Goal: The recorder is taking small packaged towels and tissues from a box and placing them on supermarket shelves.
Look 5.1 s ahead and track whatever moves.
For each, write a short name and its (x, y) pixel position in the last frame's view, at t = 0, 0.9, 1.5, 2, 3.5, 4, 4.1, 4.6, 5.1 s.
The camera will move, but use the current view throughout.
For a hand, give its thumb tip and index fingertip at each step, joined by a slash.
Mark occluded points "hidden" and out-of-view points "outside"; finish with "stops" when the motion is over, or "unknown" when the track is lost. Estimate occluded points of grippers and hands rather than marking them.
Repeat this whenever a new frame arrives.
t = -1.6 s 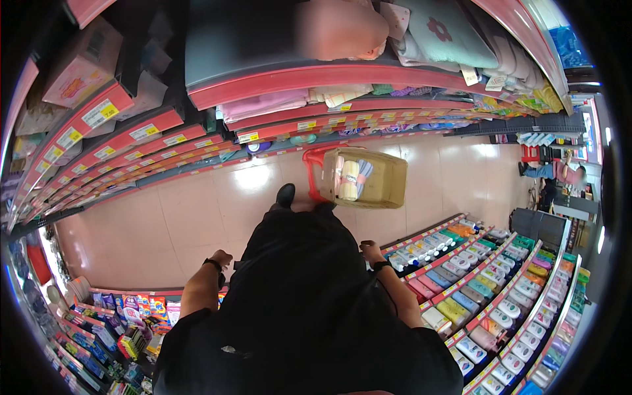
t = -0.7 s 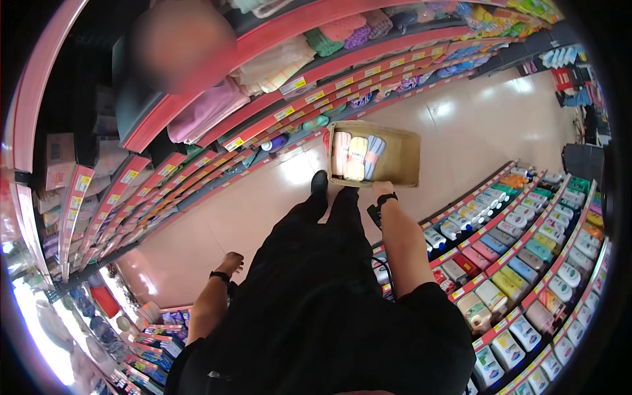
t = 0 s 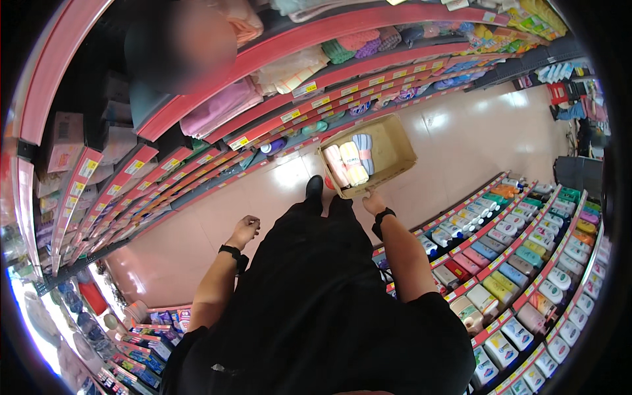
rolled pale yellow towel: (353, 163) (353, 163) (353, 163) (348, 163) (211, 170) (124, 93) (125, 87) (140, 66) (146, 74)
left hand: (259, 221)/(259, 220) (259, 226)/(261, 227) (285, 242)/(285, 241) (295, 279)/(294, 278) (262, 194)/(210, 169) (154, 103)/(123, 95) (137, 95)/(119, 90) (166, 81)/(133, 72) (162, 106)/(109, 100)
right hand: (364, 196)/(368, 186) (361, 193)/(362, 191) (361, 183)/(358, 181) (350, 184)/(348, 183) (305, 201)/(283, 170) (201, 143)/(176, 89) (195, 135)/(177, 80) (187, 114)/(183, 54) (219, 122)/(205, 71)

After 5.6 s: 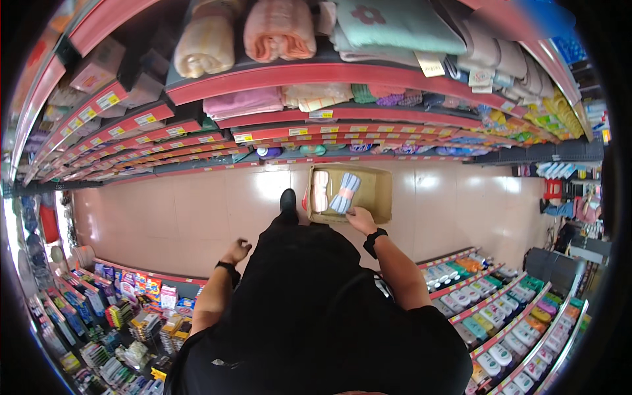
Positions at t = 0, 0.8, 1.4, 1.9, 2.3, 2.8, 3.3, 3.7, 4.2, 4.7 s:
rolled blue striped towel: (346, 193) (346, 193) (347, 193) (354, 196) (331, 179) (315, 151) (268, 73) (230, 28) (237, 13) (231, 15)
left hand: (250, 244)/(247, 241) (248, 248)/(249, 245) (246, 267)/(244, 266) (288, 227)/(286, 219) (334, 200)/(334, 187) (311, 203)/(278, 160) (277, 159)/(228, 94) (235, 42)/(193, 16) (244, 16)/(211, 5) (249, 17)/(204, 1)
right hand: (347, 215)/(347, 212) (341, 211)/(340, 212) (338, 209)/(340, 211) (362, 202)/(358, 201) (347, 215)/(347, 207) (323, 194)/(323, 164) (309, 124)/(311, 75) (265, 79)/(270, 4) (260, 42)/outside (263, 46)/outside

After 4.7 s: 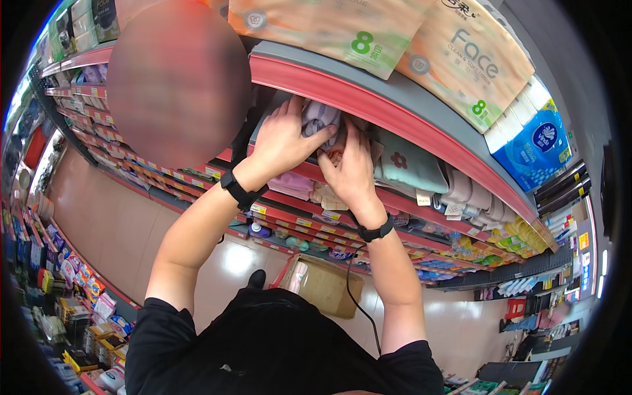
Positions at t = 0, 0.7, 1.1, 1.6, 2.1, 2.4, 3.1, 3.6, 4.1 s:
rolled light pink towel: (297, 276) (297, 276) (297, 276) (297, 276) (293, 277) (294, 277) (324, 285) (338, 245) (353, 190)
left hand: (331, 129)/(306, 98) (268, 247)/(265, 238) (158, 336)/(157, 331) (227, 290)/(226, 289) (191, 338)/(189, 338) (218, 312)/(217, 311) (281, 289)/(281, 282) (321, 275)/(312, 242) (333, 228)/(319, 186)
right hand: (327, 151)/(349, 116) (330, 274)/(332, 273) (308, 308)/(310, 309) (296, 295)/(295, 296) (283, 293)/(280, 289) (287, 292)/(286, 292) (325, 298)/(321, 295) (331, 296)/(347, 269) (341, 254)/(372, 215)

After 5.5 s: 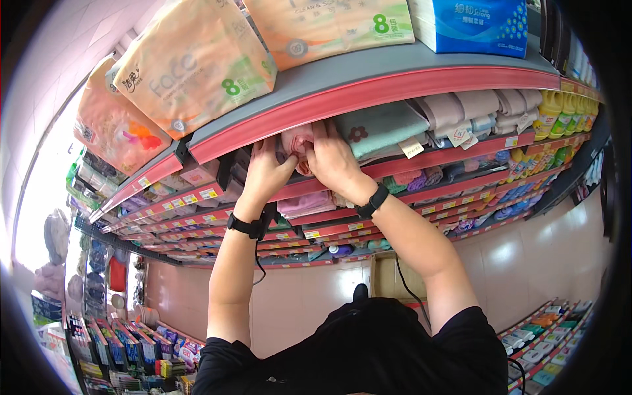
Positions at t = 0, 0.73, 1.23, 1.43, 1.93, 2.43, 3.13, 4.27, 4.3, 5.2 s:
left hand: (294, 155)/(277, 124) (299, 199)/(289, 182) (287, 355)/(288, 354) (307, 345)/(307, 345) (328, 318)/(329, 319) (322, 353)/(323, 354) (323, 357)/(326, 357) (320, 355)/(322, 355) stops
right hand: (309, 144)/(317, 113) (354, 229)/(350, 220) (430, 324)/(428, 327) (426, 315)/(424, 317) (435, 295)/(441, 291) (439, 291)/(447, 283) (416, 315)/(417, 313) (414, 323)/(414, 323) stops

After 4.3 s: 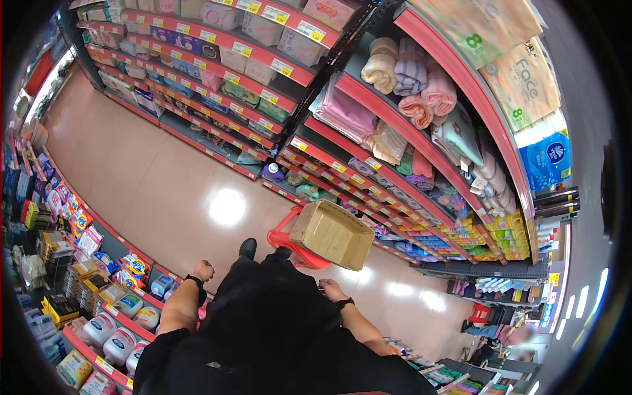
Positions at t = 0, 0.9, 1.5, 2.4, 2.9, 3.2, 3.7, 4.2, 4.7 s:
left hand: (210, 269)/(212, 270) (210, 269)/(211, 270) (213, 269)/(213, 269) (212, 272)/(215, 272) (207, 272)/(211, 272) (210, 274)/(214, 274) (198, 271)/(202, 270) (202, 276)/(206, 277) (195, 276)/(199, 276)

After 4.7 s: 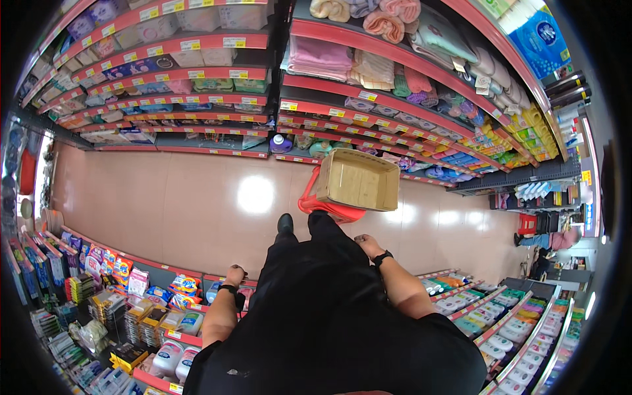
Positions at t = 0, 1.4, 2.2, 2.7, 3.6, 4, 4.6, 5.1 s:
left hand: (240, 270)/(244, 269) (237, 270)/(241, 269) (239, 259)/(241, 256) (254, 252)/(254, 250) (221, 262)/(225, 261) (212, 266)/(216, 264) (209, 264)/(213, 263) (212, 268)/(216, 268)
right hand: (355, 241)/(355, 240) (348, 239)/(347, 239) (351, 249)/(348, 249) (355, 257)/(352, 257) (336, 241)/(334, 241) (326, 234)/(324, 234) (324, 240)/(325, 243) (323, 244)/(324, 245)

